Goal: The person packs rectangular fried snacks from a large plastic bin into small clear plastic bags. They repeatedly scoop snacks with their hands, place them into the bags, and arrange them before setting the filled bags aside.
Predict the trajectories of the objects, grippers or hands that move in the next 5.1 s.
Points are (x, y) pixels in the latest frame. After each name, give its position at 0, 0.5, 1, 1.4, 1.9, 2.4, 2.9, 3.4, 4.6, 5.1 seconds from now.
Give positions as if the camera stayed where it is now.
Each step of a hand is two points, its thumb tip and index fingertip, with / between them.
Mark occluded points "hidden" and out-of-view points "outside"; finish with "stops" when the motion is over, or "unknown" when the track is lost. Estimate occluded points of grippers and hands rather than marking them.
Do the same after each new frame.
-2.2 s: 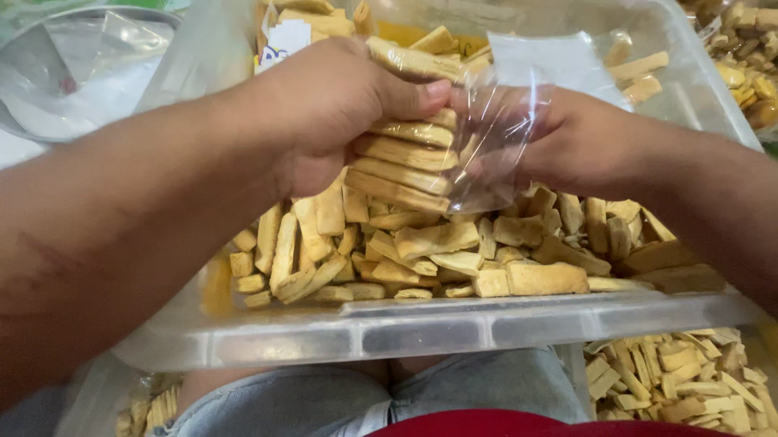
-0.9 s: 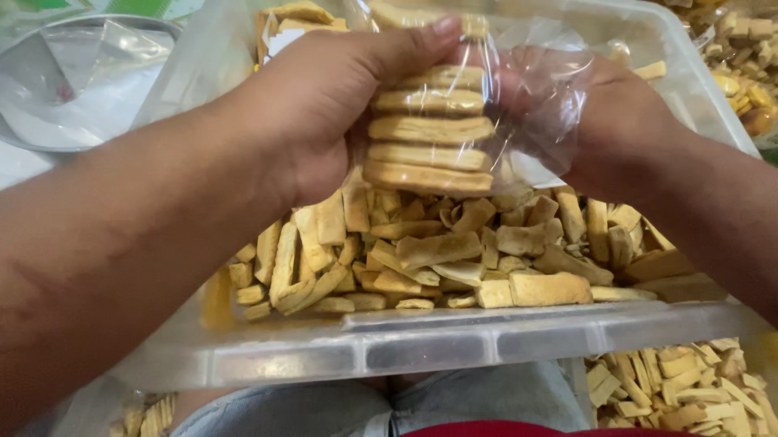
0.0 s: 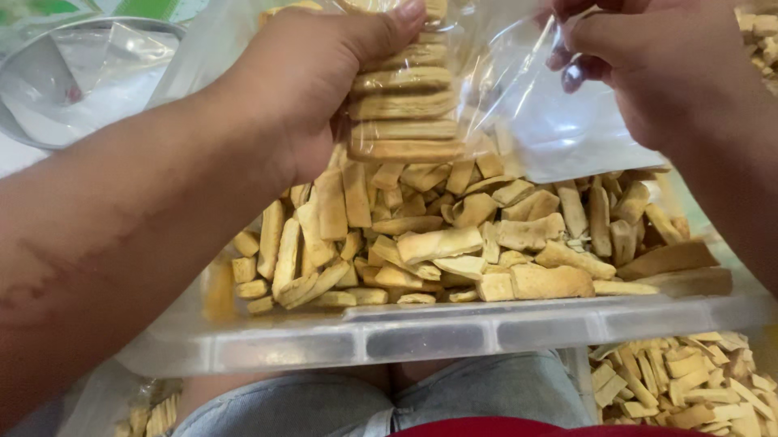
clear plastic bag of snacks: (432, 79) (418, 66) (436, 77) (447, 87) (452, 93) (448, 83) (437, 68) (423, 67) (455, 87) (481, 100)
rectangular fried snack: hidden hidden hidden hidden hidden hidden (457, 162) (511, 53) (554, 24) (510, 55)
left hand: (412, 6)/(425, 37) outside (401, 5)/(403, 12) (416, 13)/(424, 24) (425, 14)/(436, 25) (419, 1)/(432, 18) outside/(415, 25) (395, 3)/(406, 29) (396, 2)/(421, 39) (432, 22)/(455, 58)
right hand: (560, 26)/(556, 20) (478, 177)/(485, 114) (426, 176)/(441, 171) (442, 166)/(459, 160) (437, 162)/(450, 154) (434, 182)/(428, 150) (465, 169)/(470, 150) (539, 64)/(523, 49) (604, 4)/(604, 9) (542, 76)/(540, 46)

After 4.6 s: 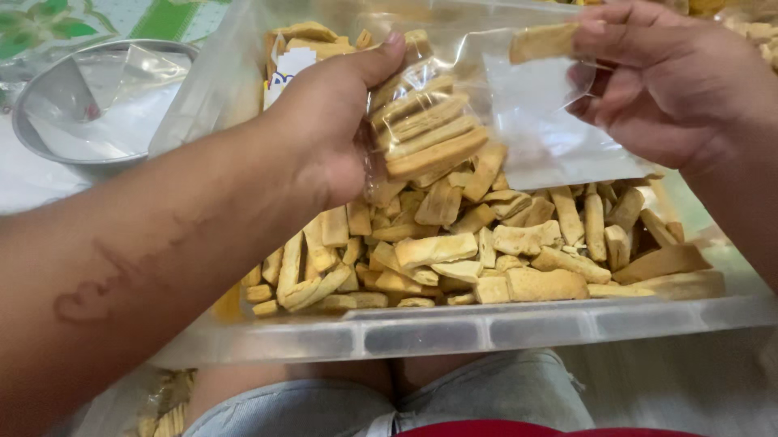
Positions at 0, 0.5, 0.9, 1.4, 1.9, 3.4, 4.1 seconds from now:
clear plastic bag of snacks: (452, 103) (477, 115) (482, 126) (486, 118) (471, 114) (419, 97) (413, 100)
rectangular fried snack: (545, 42) (503, 73) (485, 89) (473, 81) (448, 79) hidden hidden
left hand: (396, 27)/(419, 59) (429, 44)/(452, 76) (468, 78)/(478, 98) (472, 89)/(488, 96) (457, 88)/(463, 103) (388, 44)/(403, 52) (382, 45)/(394, 56)
right hand: (591, 24)/(591, 28) (534, 91)/(531, 63) (517, 103)/(531, 88) (532, 81)/(545, 69) (524, 90)/(518, 88) (489, 175)/(492, 162) (445, 255)/(409, 227)

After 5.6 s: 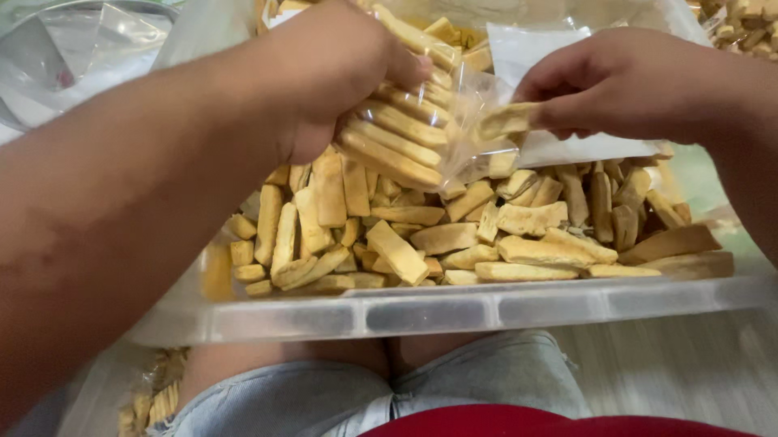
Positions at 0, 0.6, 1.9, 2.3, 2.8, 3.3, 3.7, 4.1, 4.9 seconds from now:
clear plastic bag of snacks: (419, 115) (417, 147) (420, 168) (418, 169) (426, 160) (428, 153) (449, 103) (440, 51) (448, 53)
rectangular fried snack: (511, 119) (526, 133) (526, 133) (526, 133) (526, 133) (526, 133) hidden hidden hidden
thin rectangular fried snack: hidden hidden hidden (493, 87) (529, 88) (525, 95) (521, 42) outside (510, 17)
left hand: (431, 56)/(438, 68) (438, 102)/(432, 112) (436, 125)/(425, 118) (443, 124)/(433, 111) (449, 119)/(451, 118) (447, 108)/(444, 110) (418, 40)/(424, 71) outside/(393, 21) (430, 7)/(442, 36)
right hand: (535, 118)/(530, 119) (455, 49)/(422, 35) (491, 77)/(460, 54) (504, 93)/(486, 75) (518, 88)/(483, 80) (529, 90)/(485, 77) (549, 49)/(526, 24) outside (528, 21)/(539, 5)

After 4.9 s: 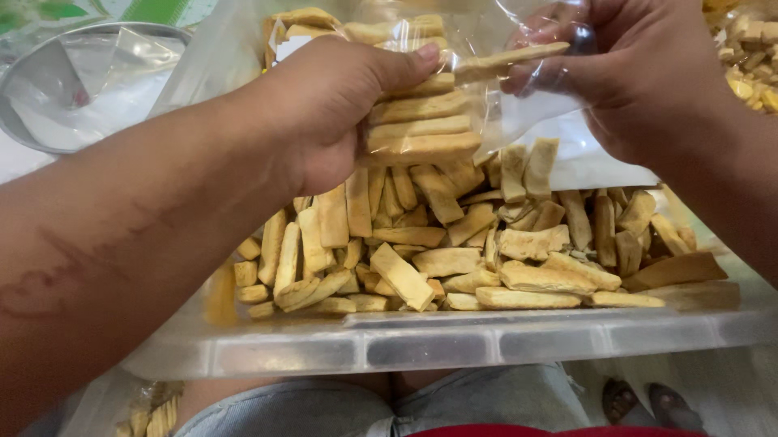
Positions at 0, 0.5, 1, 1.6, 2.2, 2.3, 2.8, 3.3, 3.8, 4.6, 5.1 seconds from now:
clear plastic bag of snacks: (452, 91) (454, 90) (446, 110) (437, 99) (440, 109) (436, 109) (441, 117) (438, 124) (446, 118) (451, 115) (488, 120)
thin rectangular fried snack: (513, 58) (515, 77) (504, 99) (483, 84) (480, 101) (479, 102) (476, 109) (477, 115) (477, 103) hidden hidden
left hand: (435, 50)/(447, 74) (446, 54)/(451, 70) (462, 88)/(469, 82) (452, 79)/(413, 50) (451, 94)/(435, 73) (453, 99)/(448, 72) (458, 110)/(466, 95) (460, 116)/(469, 91) (462, 107)/(456, 82) (456, 95)/(463, 99) (507, 82)/(500, 106)
right hand: (531, 62)/(541, 48) (523, 90)/(541, 87) (509, 123)/(525, 119) (484, 109)/(493, 95) (499, 125)/(488, 105) (496, 130)/(482, 111) (483, 130)/(485, 118) (474, 136)/(475, 121) (485, 116)/(492, 114) (496, 117)/(489, 127) (523, 103)/(488, 73)

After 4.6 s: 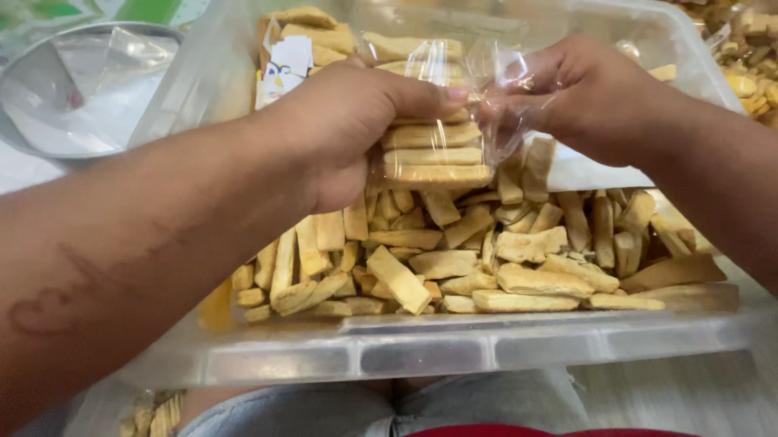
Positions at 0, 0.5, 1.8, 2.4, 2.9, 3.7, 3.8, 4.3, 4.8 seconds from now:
clear plastic bag of snacks: (447, 112) (484, 117) (478, 157) (464, 152) (504, 144) (444, 75) (447, 94) (459, 124) (462, 154)
left hand: (452, 91)/(459, 96) (504, 78)/(497, 102) (494, 126)/(503, 135) (491, 135)/(495, 135) (466, 167)/(453, 150) (430, 27)/(451, 59) (437, 46)/(448, 71) (458, 92)/(458, 92) (465, 130)/(452, 112)
right hand: (492, 114)/(486, 124) (519, 99)/(485, 69) (513, 158)/(454, 74) (494, 159)/(438, 58) (561, 40)/(546, 56) (513, 17)/(476, 52) (487, 68)/(465, 82) (520, 40)/(523, 39) (503, 80)/(492, 84)

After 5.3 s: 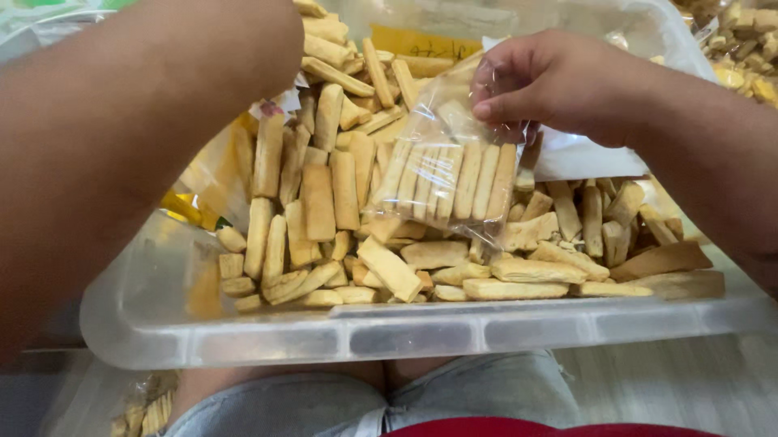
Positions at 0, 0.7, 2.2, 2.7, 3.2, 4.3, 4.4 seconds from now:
clear plastic bag of snacks: (450, 160) (450, 161) (472, 127) (467, 120) (438, 93) (457, 79) (463, 80)
small printed paper label: hidden hidden hidden (484, 60) (536, 17) (550, 21) (551, 22)
left hand: (287, 105)/(276, 84) (290, 102)/(278, 67) (489, 98)/(459, 99) (469, 117)/(452, 95) (427, 59)/(440, 29) (424, 10)/(424, 43) (428, 13)/(428, 55)
right hand: (482, 110)/(482, 109) (481, 117)/(481, 117) (479, 72)/(496, 43) (498, 56)/(500, 48) (575, 2)/(554, 19) outside (579, 6)/(570, 6)

